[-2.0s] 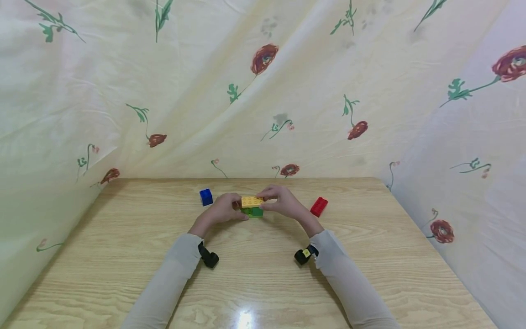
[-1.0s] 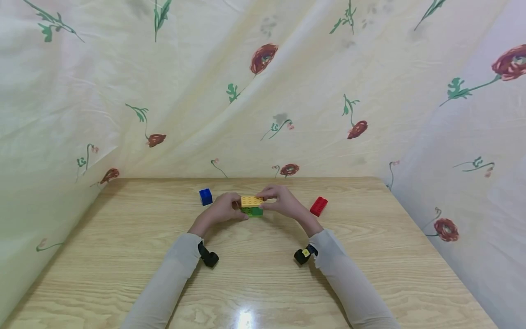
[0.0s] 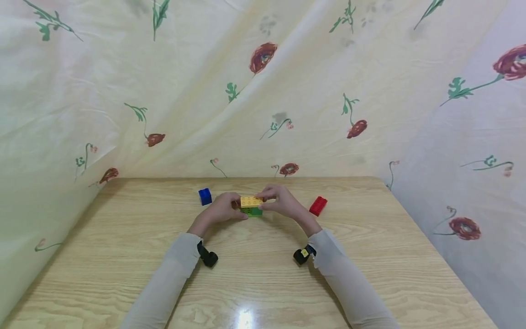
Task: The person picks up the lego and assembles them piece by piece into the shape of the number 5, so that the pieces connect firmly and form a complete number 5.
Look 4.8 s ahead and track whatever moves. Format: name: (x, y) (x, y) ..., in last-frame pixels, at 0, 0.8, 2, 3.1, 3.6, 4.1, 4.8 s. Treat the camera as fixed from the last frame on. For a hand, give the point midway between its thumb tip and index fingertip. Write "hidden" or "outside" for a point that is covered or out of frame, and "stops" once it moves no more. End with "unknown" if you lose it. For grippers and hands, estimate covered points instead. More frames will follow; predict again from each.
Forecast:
blue square lego brick: (205, 196) (205, 196) (205, 196) (205, 197) (205, 196) (204, 195) (215, 191)
left hand: (254, 214) (255, 213) (210, 189) (212, 198) (212, 199) (212, 198) (221, 194)

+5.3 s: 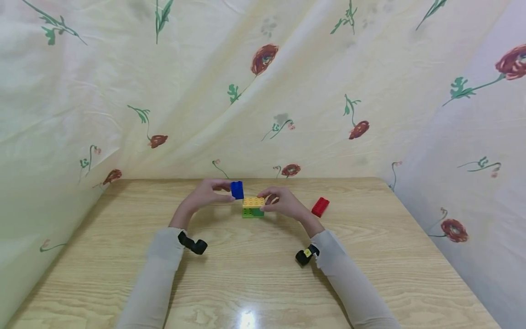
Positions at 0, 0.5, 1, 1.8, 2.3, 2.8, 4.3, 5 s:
blue square lego brick: (237, 190) (245, 193) stops
left hand: (244, 193) (253, 196) stops

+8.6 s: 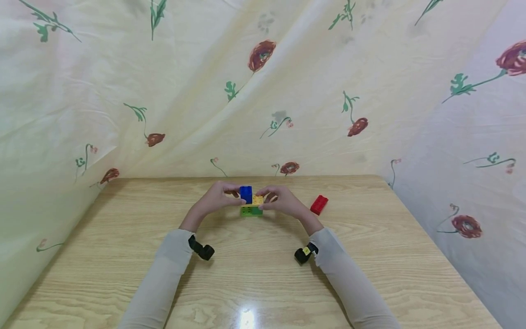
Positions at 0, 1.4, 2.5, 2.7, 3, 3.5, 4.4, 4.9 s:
right hand: (267, 202) (266, 201) (267, 202) (266, 201) (265, 201) (266, 201) (267, 200) (289, 191)

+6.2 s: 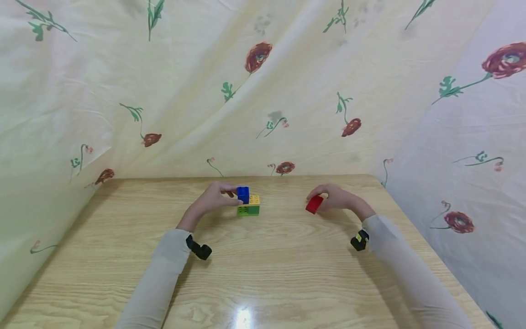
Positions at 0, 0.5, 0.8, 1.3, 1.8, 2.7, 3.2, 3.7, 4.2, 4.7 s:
red rectangular lego brick: (314, 204) (314, 203) (311, 203) (299, 193) (282, 186) (258, 179) (252, 182) (249, 184) stops
right hand: (321, 205) (321, 205) (318, 204) (306, 196) (288, 187) (264, 178) (257, 182) (255, 182) stops

